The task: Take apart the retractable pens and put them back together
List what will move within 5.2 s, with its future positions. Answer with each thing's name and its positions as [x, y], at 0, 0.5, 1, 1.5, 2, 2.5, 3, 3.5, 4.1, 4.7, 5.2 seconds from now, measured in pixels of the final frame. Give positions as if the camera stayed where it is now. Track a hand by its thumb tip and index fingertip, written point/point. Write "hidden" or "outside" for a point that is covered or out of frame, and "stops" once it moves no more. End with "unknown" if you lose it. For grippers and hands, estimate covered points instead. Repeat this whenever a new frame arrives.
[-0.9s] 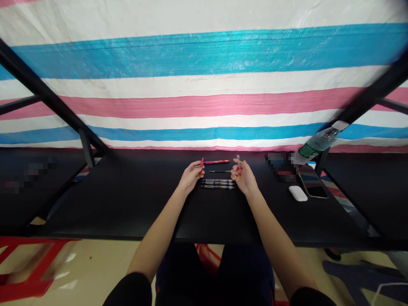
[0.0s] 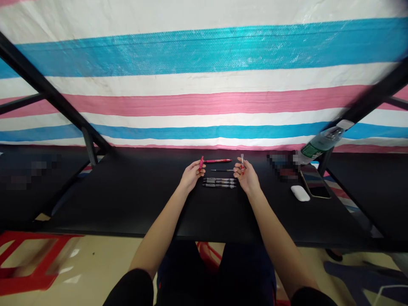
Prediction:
red pen with clear barrel: [242, 163] [242, 163] [242, 163] [238, 162] [239, 163] [238, 168] [234, 171] stops
thin pen refill: [222, 170] [222, 170] [222, 170] [222, 170] [222, 170] [222, 170] [222, 170] [225, 162] [227, 160] [224, 160] [222, 161]
right hand: [244, 160]/[239, 159] [243, 160]/[239, 159] [242, 160]/[239, 159] [237, 165]/[236, 160] [239, 168]/[240, 166] [238, 171]/[238, 170] [230, 172]/[230, 170] [232, 166]/[232, 168] [238, 163]/[236, 162] [238, 162]/[235, 161] [236, 163]/[233, 162]

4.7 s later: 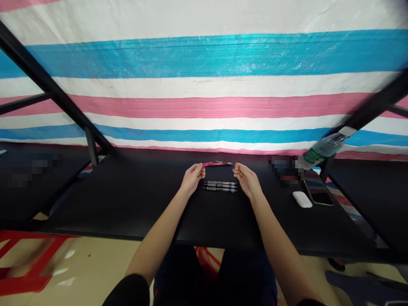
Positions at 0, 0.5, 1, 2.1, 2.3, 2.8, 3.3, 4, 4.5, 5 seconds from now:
red pen with clear barrel: [235, 172] [235, 172] [234, 174] [235, 166] [233, 167] [229, 171] [225, 171] stops
red pen grip section: [208, 164] [209, 166] [212, 169] [209, 165] [210, 165] [210, 171] [214, 171] stops
thin pen refill: [226, 163] [224, 164] [224, 169] [220, 163] [220, 163] [219, 171] hidden hidden hidden hidden
left hand: [203, 164]/[202, 169] [205, 165]/[204, 169] [210, 171]/[209, 168] [206, 167]/[205, 167] [207, 168]/[206, 167] [208, 166]/[206, 176] [213, 172]/[211, 171] [208, 167]/[209, 170] [211, 170]/[211, 173] [211, 170]/[211, 176]
right hand: [240, 166]/[236, 165] [238, 167]/[234, 165] [236, 167]/[231, 169] [239, 166]/[235, 168] [236, 167]/[233, 168] stops

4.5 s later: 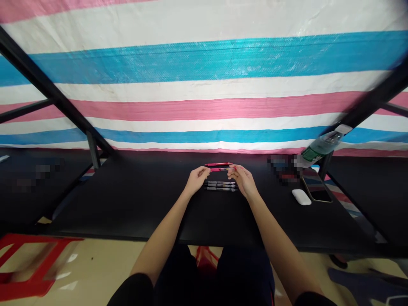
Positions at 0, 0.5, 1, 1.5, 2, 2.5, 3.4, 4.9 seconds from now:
red pen with clear barrel: [223, 169] [223, 170] [224, 170] [231, 170] [245, 172] [244, 172] [221, 177] hidden
red pen grip section: [214, 170] [214, 171] [215, 171] [221, 173] [236, 173] [235, 173] [214, 177] hidden
right hand: [236, 166]/[230, 167] [235, 166]/[230, 168] [236, 166]/[230, 167] [241, 163]/[239, 167] [270, 162]/[263, 177] [263, 161]/[262, 177] [231, 174]/[230, 178] [217, 177]/[215, 183]

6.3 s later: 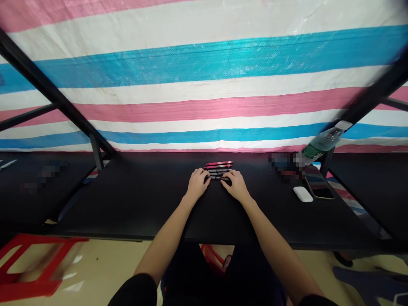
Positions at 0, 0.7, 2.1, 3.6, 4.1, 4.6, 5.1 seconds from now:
gray retractable pen: [217, 178] [217, 179] [221, 175] [222, 176] [225, 174] [233, 171] [234, 170]
right hand: [222, 181]/[222, 179] [224, 180]/[222, 179] [234, 171]/[227, 172] [233, 173]/[230, 174] [234, 174]/[232, 175] [238, 169]/[236, 168] [242, 168]/[240, 169]

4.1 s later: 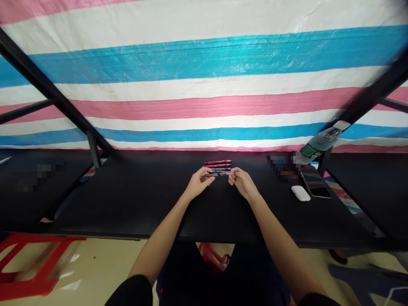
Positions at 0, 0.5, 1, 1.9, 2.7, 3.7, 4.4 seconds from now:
gray retractable pen: [224, 173] [232, 170] [233, 169] [232, 171] [236, 167] [232, 168] [229, 169]
gray pen grip section: [212, 174] [210, 171] [209, 175] [207, 173] [205, 170] stops
thin pen refill: hidden [220, 171] [218, 178] [221, 182] stops
left hand: [214, 176]/[212, 176] [208, 170]/[207, 175] [206, 174]/[206, 174] [205, 173]/[204, 173] [206, 170]/[207, 168] [207, 172]/[207, 170] [208, 172]/[204, 171]
right hand: [233, 173]/[231, 174] [238, 168]/[235, 167] [241, 167]/[240, 168] [237, 168]/[235, 169] [236, 170]/[232, 166] [232, 170]/[229, 168] [231, 172]/[229, 168]

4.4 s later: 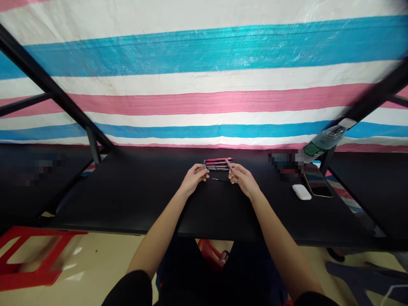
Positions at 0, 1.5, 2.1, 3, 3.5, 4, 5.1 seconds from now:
gray retractable pen: [229, 167] [240, 170] [240, 171] [240, 170] [239, 169] [240, 169] [232, 165]
gray pen grip section: [205, 166] [206, 168] [210, 168] [212, 169] [211, 173] [212, 172] [209, 168]
thin pen refill: [220, 180] [220, 179] [224, 169] [223, 169] [221, 173] [220, 171] [218, 168]
left hand: [209, 170]/[204, 169] [206, 166]/[208, 171] [206, 166]/[208, 171] [209, 169]/[209, 170] [209, 168]/[209, 177] [212, 174]/[210, 173] [206, 166]/[204, 173]
right hand: [232, 169]/[230, 166] [224, 181]/[223, 180] [233, 168]/[232, 168] [236, 166]/[231, 167] [231, 170]/[226, 171] [226, 176]/[222, 170] [239, 164]/[238, 165]

